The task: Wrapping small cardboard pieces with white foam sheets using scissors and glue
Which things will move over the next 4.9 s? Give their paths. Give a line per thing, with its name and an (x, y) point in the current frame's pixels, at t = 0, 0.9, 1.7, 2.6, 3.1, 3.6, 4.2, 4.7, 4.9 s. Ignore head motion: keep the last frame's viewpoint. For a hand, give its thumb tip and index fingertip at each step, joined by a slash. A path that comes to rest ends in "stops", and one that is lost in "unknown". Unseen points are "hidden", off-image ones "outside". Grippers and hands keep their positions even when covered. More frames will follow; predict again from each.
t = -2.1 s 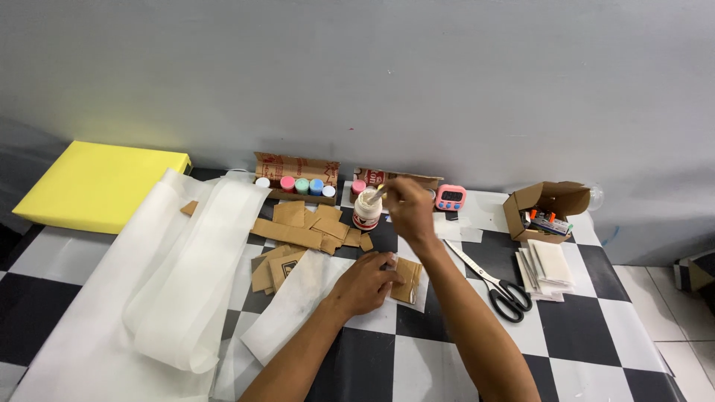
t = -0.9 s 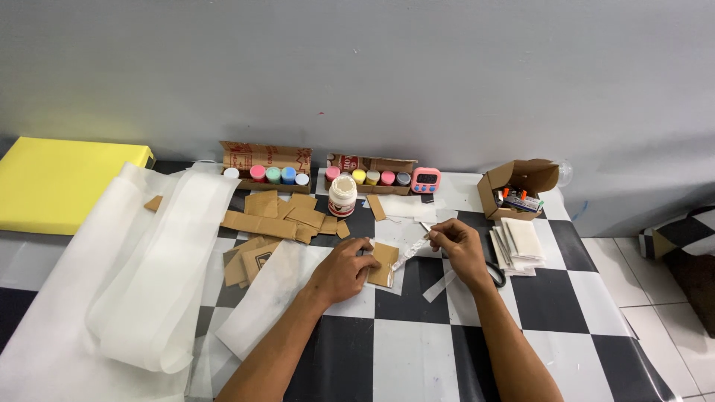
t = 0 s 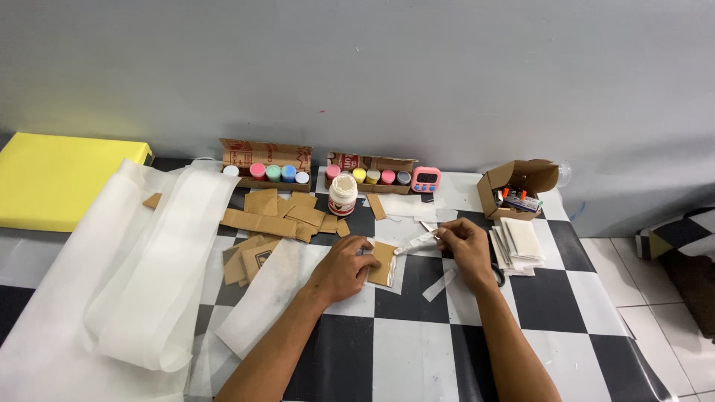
clear plastic glue spreader: (418, 242) (410, 262) (410, 262) (437, 217) (355, 178) (349, 178) (389, 163) (433, 221) (421, 238)
right hand: (439, 231)/(439, 228) (426, 246)/(425, 243) (425, 247)/(425, 245) (452, 214)/(457, 205) (369, 167)/(365, 167) (357, 172)/(355, 177) (412, 154)/(415, 151) (453, 213)/(453, 206) (443, 224)/(441, 218)

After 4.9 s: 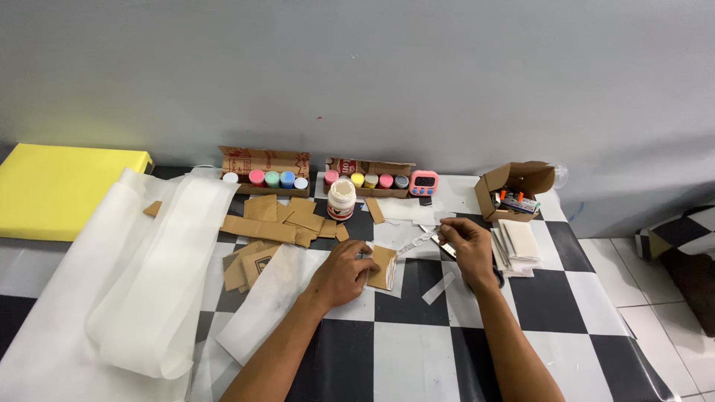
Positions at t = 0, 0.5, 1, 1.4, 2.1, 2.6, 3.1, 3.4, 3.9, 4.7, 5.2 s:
clear plastic glue spreader: (420, 240) (417, 242) (419, 237) (418, 242) (417, 240) (417, 245) (415, 251) (412, 259) (418, 214) (351, 186) (351, 186)
right hand: (441, 226)/(439, 220) (438, 231)/(436, 225) (443, 227)/(440, 221) (437, 232)/(435, 227) (440, 232)/(437, 229) (439, 236)/(435, 233) (437, 238)/(433, 235) (430, 244)/(426, 240) (441, 207)/(443, 201) (385, 184)/(378, 174) (403, 260)/(413, 249)

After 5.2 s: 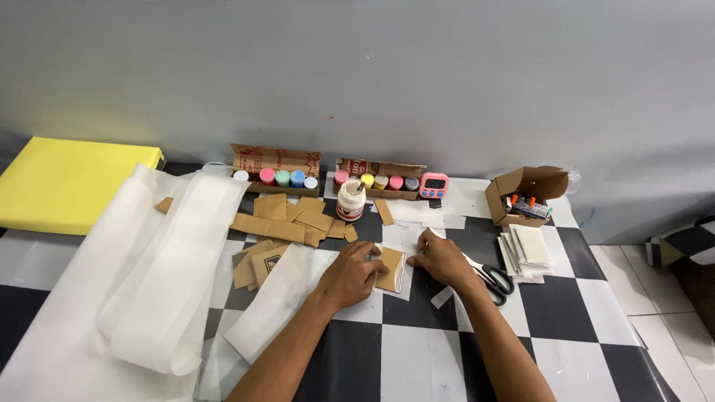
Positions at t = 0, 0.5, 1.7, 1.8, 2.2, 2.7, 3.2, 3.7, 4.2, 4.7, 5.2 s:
left hand: (374, 271)/(381, 274) (373, 270)/(381, 273) (374, 271)/(382, 274) (373, 270)/(382, 274) (373, 270)/(382, 273) (374, 270)/(382, 274) (373, 272)/(392, 269) (375, 275)/(394, 276) (374, 279)/(392, 280) stops
right hand: (411, 263)/(420, 251) (410, 262)/(414, 259) (403, 273)/(401, 270) (403, 276)/(401, 271) (397, 287)/(399, 273) (394, 290)/(397, 272) (394, 290)/(400, 258) (393, 289)/(400, 256) (397, 288)/(400, 255) (396, 286)/(401, 266) (394, 290)/(400, 262)

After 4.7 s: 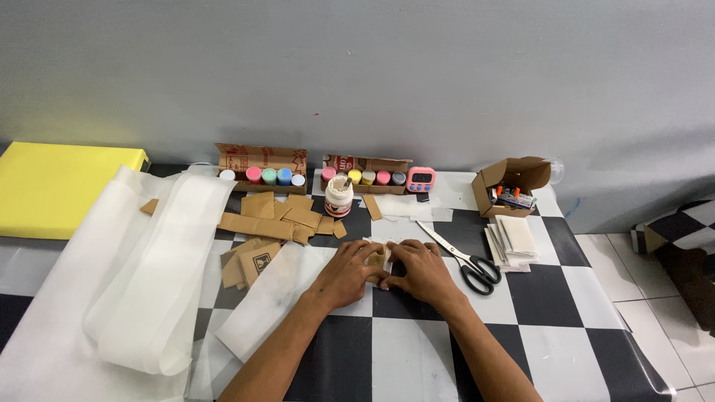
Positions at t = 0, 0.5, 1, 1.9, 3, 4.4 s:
left hand: (364, 274)/(383, 277) (364, 276)/(380, 279) (365, 277)/(383, 275) (370, 279)/(382, 281) (386, 281)/(383, 278) (386, 285)/(378, 247)
right hand: (385, 280)/(390, 260) (384, 284)/(389, 256) (382, 283)/(389, 257) (398, 276)/(389, 251) (406, 258)/(395, 250) (384, 279)/(389, 252)

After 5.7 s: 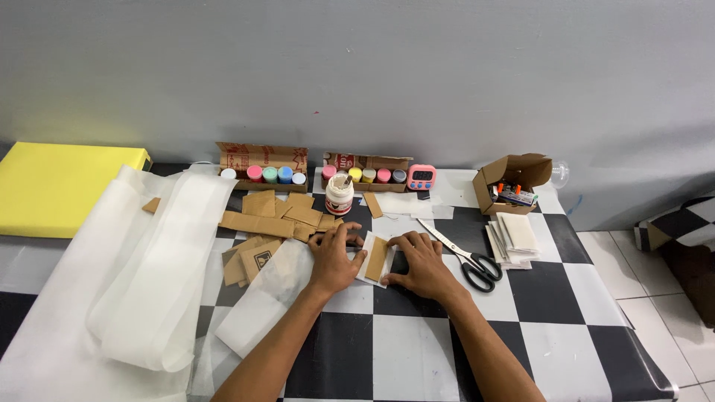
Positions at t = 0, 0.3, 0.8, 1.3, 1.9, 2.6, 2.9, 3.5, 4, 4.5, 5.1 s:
cardboard piece with white foam wrap: (377, 258) (377, 253) (381, 252) (389, 239) (367, 247) (359, 234) (362, 234) (374, 259) (374, 260) (350, 236) (341, 228)
left hand: (363, 253)/(359, 231) (359, 250)/(355, 214) (364, 250)/(369, 239) (356, 239)/(359, 227) (344, 227)/(348, 215) (356, 230)/(351, 219) (357, 230)/(354, 222) (371, 252)/(374, 237) (369, 251)/(367, 254) (342, 227)/(341, 233) (331, 221)/(331, 227)
right hand: (381, 283)/(387, 247) (383, 272)/(399, 234) (396, 250)/(402, 250) (405, 237)/(411, 243) (388, 258)/(388, 262) (392, 255)/(380, 241) (390, 243)/(393, 229) (392, 251)/(390, 254) (392, 252)/(390, 254) (475, 268)/(466, 254) (470, 268)/(471, 247)

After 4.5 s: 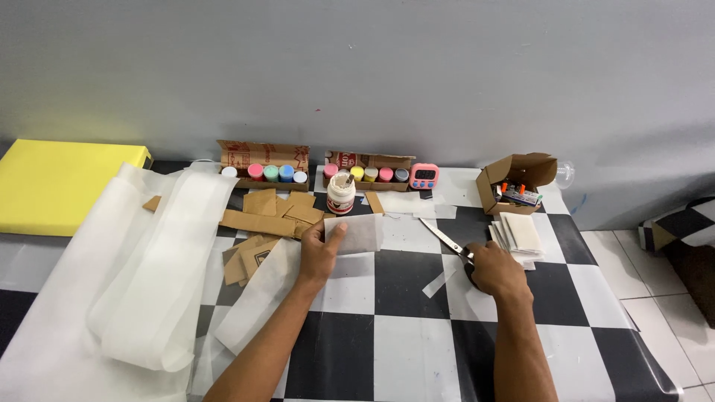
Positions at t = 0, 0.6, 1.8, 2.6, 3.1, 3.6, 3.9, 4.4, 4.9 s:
cardboard piece with white foam wrap: (352, 234) (343, 227) (341, 225) (341, 226) (340, 226) (342, 227) (346, 229) (345, 229) (355, 235)
black-handled scissors: (464, 254) (467, 243) (388, 257) (388, 255) (387, 255) (387, 255) (387, 252) (400, 241) (422, 254)
left hand: (344, 226)/(343, 232) (333, 220)/(333, 226) (328, 218)/(329, 229) (330, 220)/(333, 229) (328, 219)/(331, 229) (330, 219)/(333, 226) (335, 220)/(337, 230) (336, 220)/(337, 227) (347, 227)/(346, 235)
right hand: (478, 267)/(469, 253) (474, 267)/(475, 247) (380, 279)/(381, 270) (381, 280)/(382, 266) (382, 278)/(381, 267) (381, 282)/(382, 269) (379, 279)/(382, 266) (402, 270)/(399, 249) (433, 268)/(426, 245)

